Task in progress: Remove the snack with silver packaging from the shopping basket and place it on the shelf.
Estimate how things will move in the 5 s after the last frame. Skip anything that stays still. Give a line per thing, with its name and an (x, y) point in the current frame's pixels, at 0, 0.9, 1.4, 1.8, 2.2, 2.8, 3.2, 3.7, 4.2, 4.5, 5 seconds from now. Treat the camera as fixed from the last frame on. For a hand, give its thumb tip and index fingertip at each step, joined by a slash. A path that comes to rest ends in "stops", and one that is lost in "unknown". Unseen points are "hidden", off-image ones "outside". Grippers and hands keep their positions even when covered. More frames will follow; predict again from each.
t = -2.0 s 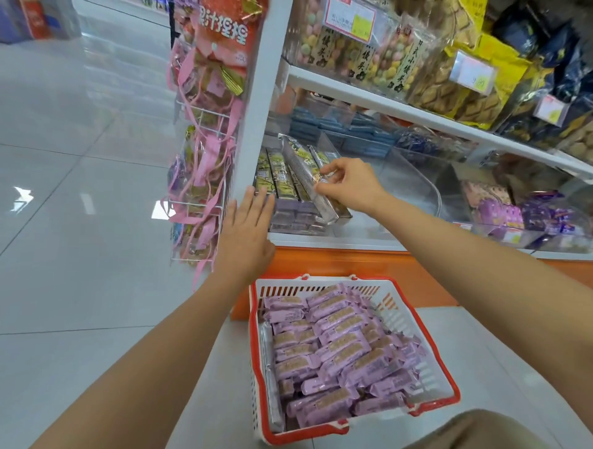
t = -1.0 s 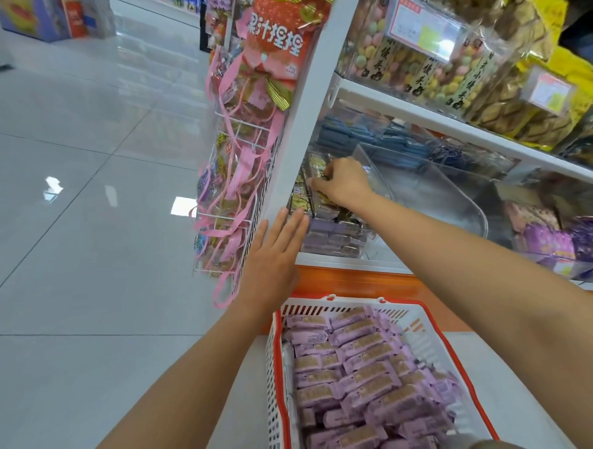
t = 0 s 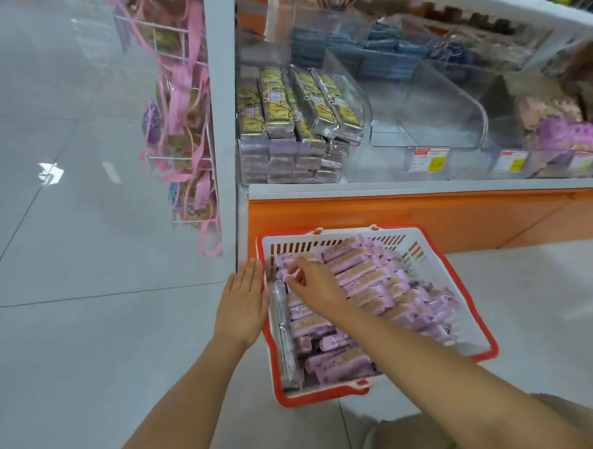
long silver and yellow snack pack: (284, 333) (305, 284) (290, 257) (278, 243) (291, 189) (257, 90) (253, 97) (255, 104) (249, 100) stops
left hand: (267, 287)/(258, 255) (272, 260)/(265, 257) (264, 232)/(274, 240) (245, 222)/(260, 228) (237, 211)/(223, 172) (241, 190)/(231, 135) (235, 194)/(231, 139) (240, 195)/(234, 140) (259, 202)/(256, 170) (301, 258)/(309, 226) (318, 258)/(312, 224)
right hand: (287, 275)/(289, 273) (293, 276)/(299, 246) (291, 273)/(294, 242) (298, 269)/(290, 231) (314, 224)/(309, 182) (247, 86)/(263, 74) (237, 75)/(251, 79) (252, 104)/(259, 87) (298, 96)/(287, 92) (350, 179)/(343, 181) (362, 257)/(359, 246)

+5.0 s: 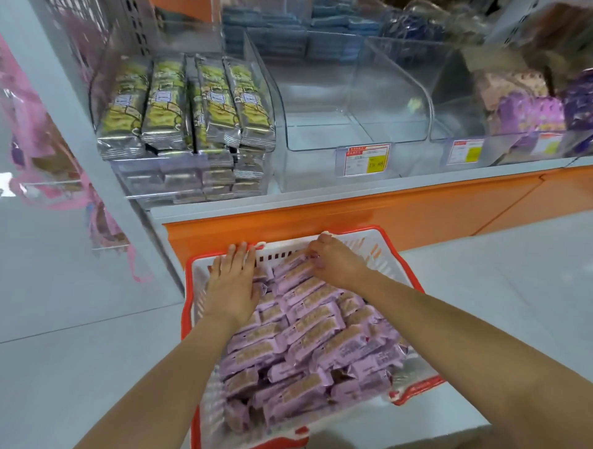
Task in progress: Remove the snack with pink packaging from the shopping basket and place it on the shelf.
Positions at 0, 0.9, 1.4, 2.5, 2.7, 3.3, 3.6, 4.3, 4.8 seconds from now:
small pink snack pack: (293, 263) (298, 260) (320, 244) (369, 94) (331, 100) (295, 163) (294, 169) (291, 163) (291, 163)
left hand: (260, 278)/(250, 239) (261, 281)/(252, 241) (323, 248)/(316, 244) (286, 184)/(289, 119) (276, 186)/(283, 126) (273, 184)/(280, 131) (271, 189)/(278, 135) (285, 278)/(286, 236) (277, 280)/(276, 240)
right hand: (311, 271)/(309, 257) (313, 269)/(310, 259) (320, 221)/(323, 217) (372, 107)/(377, 90) (324, 107)/(333, 96) (281, 155)/(283, 146) (288, 150)/(284, 152) (322, 230)/(323, 233) (319, 287)/(314, 269)

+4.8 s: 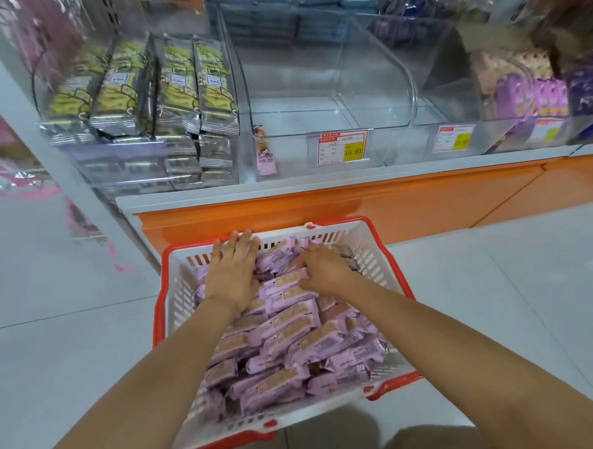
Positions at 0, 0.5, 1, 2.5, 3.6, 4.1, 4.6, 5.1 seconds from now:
small pink snack pack: (285, 280) (290, 269) (298, 213) (282, 144) (282, 150) stops
small pink snack pack: hidden hidden hidden hidden (297, 267) (297, 267) (300, 256) (306, 208)
left hand: (256, 271)/(256, 231) (273, 272)/(277, 243) (296, 218)/(296, 225) (243, 186)/(251, 122) (271, 256)/(273, 225) (260, 271)/(258, 230) (273, 257)/(274, 229) (303, 214)/(311, 214)
right hand: (300, 280)/(296, 261) (305, 258)/(304, 259) (305, 225)/(311, 198) (279, 136)/(286, 134) (306, 216)/(303, 216) (310, 264)/(310, 247) (311, 244)/(314, 233) (316, 219)/(329, 190)

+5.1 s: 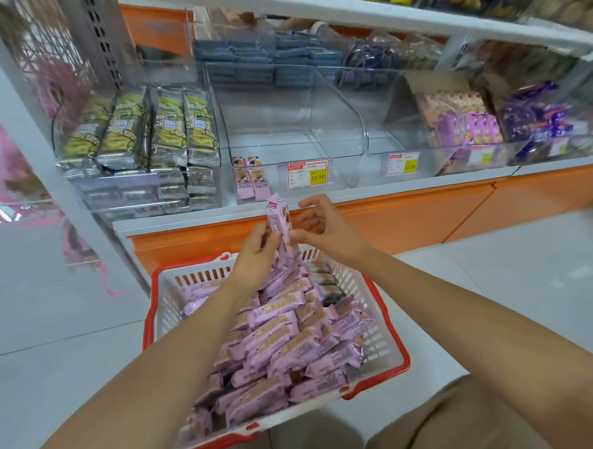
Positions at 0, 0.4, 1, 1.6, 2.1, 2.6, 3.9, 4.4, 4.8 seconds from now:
small pink snack pack: (280, 225) (286, 208) (272, 119) (271, 170) stops
small pink snack pack: hidden hidden hidden hidden hidden (292, 288) (284, 276) (291, 243) (290, 210)
left hand: (278, 231)/(285, 230) (273, 208)/(275, 210) (235, 202)/(238, 153) (234, 202)/(237, 152) (241, 211)/(244, 161) (255, 270)/(259, 239) (249, 284)/(244, 249) (287, 241)/(289, 229) (283, 215)/(290, 217)
right hand: (289, 233)/(300, 209) (295, 220)/(300, 199) (277, 124)/(280, 115) (266, 162)/(276, 166) (269, 133)/(266, 136) (284, 214)/(281, 214) (293, 272)/(297, 259) (291, 220)/(299, 207) (300, 235)/(306, 211)

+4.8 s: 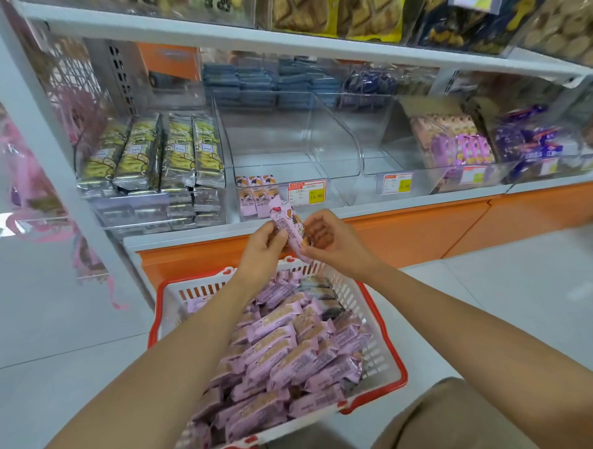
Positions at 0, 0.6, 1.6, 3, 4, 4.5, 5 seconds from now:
small pink snack pack: (290, 228) (293, 149) (285, 187) stops
small pink snack pack: hidden hidden hidden (281, 289) (296, 223) (298, 157) (299, 179)
left hand: (283, 232)/(290, 234) (252, 220)/(257, 175) (250, 223)/(257, 177) (256, 293)/(252, 261) (273, 235)/(278, 223) (263, 216)/(266, 179) (264, 237)/(263, 186)
right hand: (299, 251)/(305, 228) (296, 151)/(302, 142) (285, 162)/(285, 169) (294, 273)/(295, 267) (302, 237)/(308, 214) (296, 154)/(303, 144) (296, 183)/(302, 175)

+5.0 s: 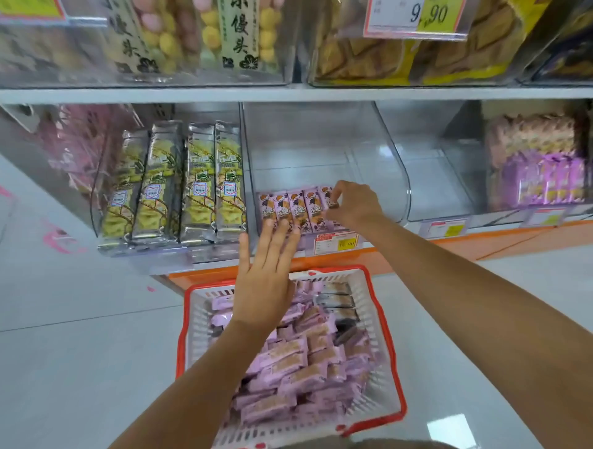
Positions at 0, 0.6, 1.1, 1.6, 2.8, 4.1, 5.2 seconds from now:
small pink snack pack: hidden hidden hidden (325, 353) (353, 263) (345, 206) (343, 197)
left hand: (284, 280)/(289, 227) (287, 281)/(291, 223) (270, 321)/(279, 272) (293, 388)/(297, 345) (313, 297)/(314, 278) (276, 271)/(294, 220) (276, 278)/(298, 219)
right hand: (326, 213)/(334, 200) (338, 204)/(332, 205) (328, 317)/(325, 300) (332, 360)/(329, 344) (360, 282)/(365, 260) (347, 210)/(347, 213) (343, 203)/(343, 205)

